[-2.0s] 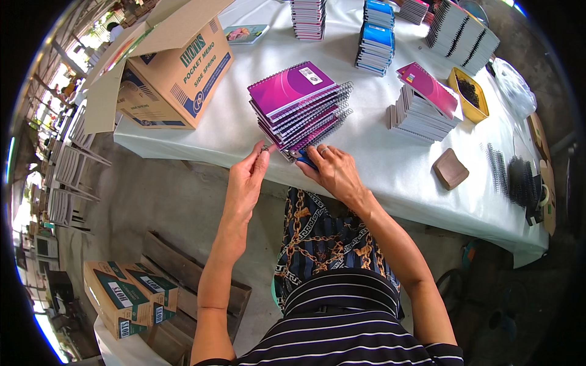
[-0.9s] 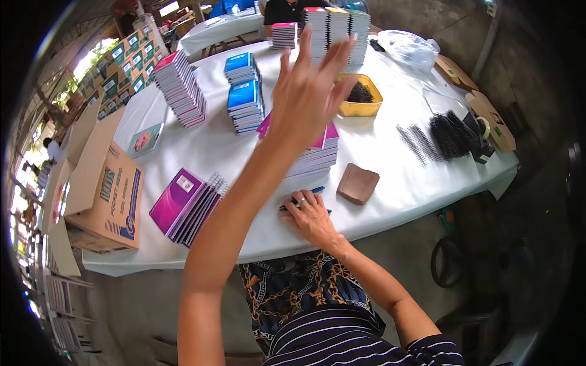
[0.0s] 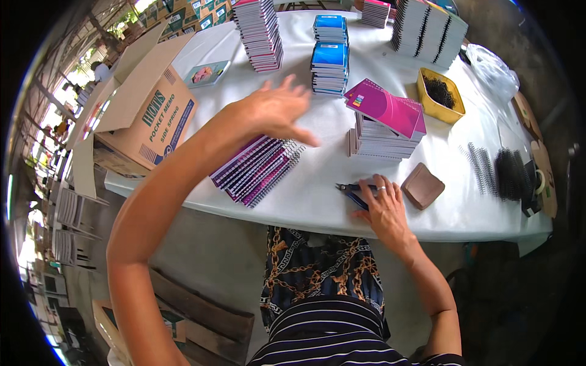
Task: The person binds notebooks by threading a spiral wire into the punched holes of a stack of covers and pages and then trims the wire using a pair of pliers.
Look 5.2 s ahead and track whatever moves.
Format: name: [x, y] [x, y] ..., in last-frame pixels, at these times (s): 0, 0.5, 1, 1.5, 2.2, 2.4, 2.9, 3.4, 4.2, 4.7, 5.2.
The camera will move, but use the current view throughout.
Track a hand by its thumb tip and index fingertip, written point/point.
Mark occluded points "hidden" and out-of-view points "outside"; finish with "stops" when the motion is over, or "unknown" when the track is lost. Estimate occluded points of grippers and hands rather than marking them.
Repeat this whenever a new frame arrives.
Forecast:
stack of purple spiral notebooks: [254, 168] [254, 168] [249, 154] [249, 154] [247, 155] [247, 156] [248, 156] [250, 157] [251, 159] stops
blue-handled pliers: [355, 192] [333, 185] [273, 175] [273, 164] [271, 173] [272, 183] [273, 173] [278, 186] [278, 187] [283, 188] [284, 191]
left hand: [313, 150]/[301, 93] [273, 160]/[266, 151] [280, 144]/[306, 123] [281, 143]/[307, 122] [282, 145]/[309, 125] [280, 145]/[308, 124] [278, 146]/[307, 128] [279, 146]/[309, 129] [278, 149]/[308, 133] [281, 151]/[303, 143] [281, 158]/[294, 156]
right hand: [357, 210]/[363, 184] [328, 186]/[322, 193] [293, 152]/[257, 183] [291, 148]/[267, 177] [292, 160]/[264, 191] [292, 164]/[255, 194] [292, 160]/[268, 189] [299, 163]/[263, 191] [297, 167]/[264, 195] [300, 168]/[270, 196] [299, 172]/[274, 200]

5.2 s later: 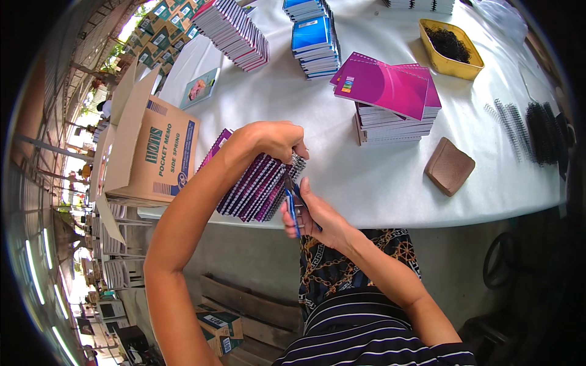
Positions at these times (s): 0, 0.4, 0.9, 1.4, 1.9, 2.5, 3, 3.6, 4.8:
stack of purple spiral notebooks: [252, 180] [250, 180] [248, 178] [247, 179] [247, 178] [245, 178] [245, 178] [244, 178] [230, 181]
blue-handled pliers: [294, 199] [298, 199] [295, 194] [301, 192] [304, 199] [302, 193] [305, 199] [303, 200] [374, 171]
left hand: [285, 164]/[300, 156] [287, 163]/[301, 156] [288, 161]/[304, 155] [293, 164]/[306, 156] [291, 160]/[308, 153] [291, 164]/[306, 154] [290, 161]/[301, 157] [292, 160]/[304, 157] [225, 173]/[192, 138]
right hand: [305, 176]/[285, 211] [308, 173]/[284, 208] [307, 172]/[291, 207] [310, 168]/[292, 203] [310, 173]/[294, 209] [307, 169]/[292, 203] [311, 173]/[294, 207] [313, 174]/[294, 206] [304, 188]/[306, 162]

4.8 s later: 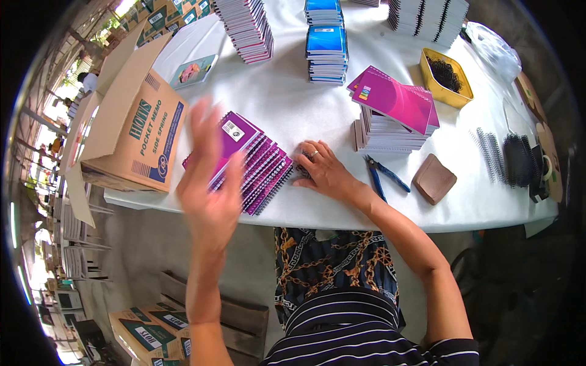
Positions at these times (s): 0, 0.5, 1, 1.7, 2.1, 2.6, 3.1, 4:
stack of purple spiral notebooks: [245, 163] [236, 167] [230, 171] [245, 148] stops
blue-handled pliers: [381, 175] [381, 175] [381, 175] [337, 192] [308, 194] [271, 195] [267, 195] [274, 193]
bunch of black wire offcuts: [301, 168] [457, 46] hidden hidden hidden hidden hidden hidden
left hand: [239, 154]/[214, 108] [265, 216]/[215, 202] [250, 218]/[211, 203] [268, 192]/[211, 185] [271, 186]/[212, 182] [272, 187]/[213, 180] [271, 187]/[214, 180] [275, 183]/[214, 179]
right hand: [295, 186]/[299, 161] [433, 28]/[449, 38] [469, 67]/[467, 67] [360, 196]/[350, 175] [337, 192]/[321, 172] [308, 178]/[286, 181] [301, 185]/[287, 184] [313, 174]/[286, 180]

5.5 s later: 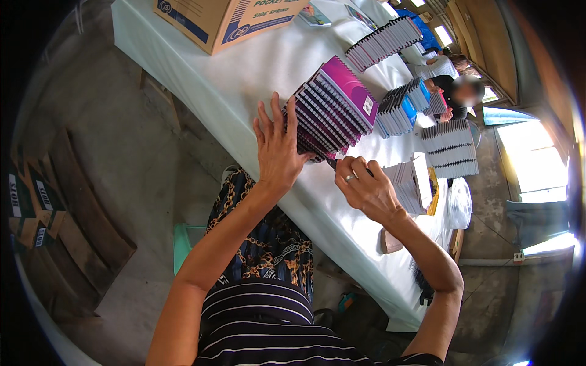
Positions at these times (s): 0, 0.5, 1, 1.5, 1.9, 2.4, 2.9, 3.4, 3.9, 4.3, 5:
blue-handled pliers: [342, 167] [354, 160] [346, 166] [353, 158] [364, 158] [358, 158] [372, 146] [356, 153] [375, 144] [364, 147] [377, 138]
right hand: [353, 180]/[348, 168] [369, 172]/[356, 157] [357, 179]/[358, 165] [362, 170]/[355, 156] [373, 171]/[365, 154] [374, 172]/[370, 157] [386, 161]/[377, 142] [373, 171]/[371, 158] [391, 154]/[379, 139] [385, 156]/[381, 150] [392, 145]/[383, 132]

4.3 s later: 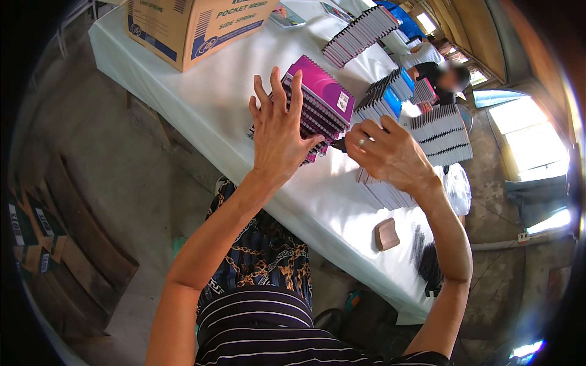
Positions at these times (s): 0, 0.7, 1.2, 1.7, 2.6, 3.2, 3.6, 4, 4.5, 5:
stack of purple spiral notebooks: [313, 108] [310, 109] [310, 108] [308, 108] [309, 110] [320, 110] [302, 112] [317, 115] [307, 123] [310, 124]
blue-handled pliers: [343, 145] [355, 134] [367, 129] [358, 132] [361, 129] [361, 184] [354, 213] stops
left hand: [322, 136]/[298, 72] [321, 126]/[299, 62] [327, 122]/[316, 56] [323, 126]/[333, 82] [336, 121]/[333, 103] [307, 92]/[288, 58] [259, 119]/[244, 120] [298, 65]/[303, 88] [293, 77]/[301, 102] [298, 86]/[299, 107]
right hand: [366, 152]/[360, 146] [372, 140]/[360, 127] [376, 142]/[374, 122] [378, 140]/[367, 128] [380, 139]/[371, 124] [357, 197]/[369, 185] [374, 95]/[372, 88] [348, 79]/[328, 90] [351, 116]/[306, 124] [341, 147]/[308, 138]

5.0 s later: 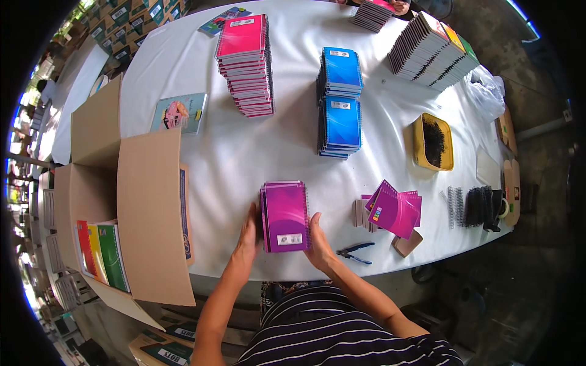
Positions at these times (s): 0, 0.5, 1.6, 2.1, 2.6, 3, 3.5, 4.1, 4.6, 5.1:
stack of purple spiral notebooks: [285, 217] [294, 128] [295, 90] [298, 78] stops
left hand: [252, 203]/[269, 200] [260, 134]/[273, 130] [275, 114]/[283, 111] [279, 102]/[284, 101] [268, 120]/[272, 117] [225, 106]/[224, 99] [234, 111]/[234, 104] [233, 104]/[232, 96] [363, 191]/[339, 164] [381, 208]/[360, 185]
right hand: [319, 211]/[294, 214] [317, 168]/[313, 163] [301, 122]/[294, 117] [301, 114]/[298, 111] [301, 210]/[300, 198] [302, 229]/[298, 221] [292, 226]/[287, 220] [313, 249]/[307, 238] [356, 270]/[344, 256] [403, 244]/[401, 232]

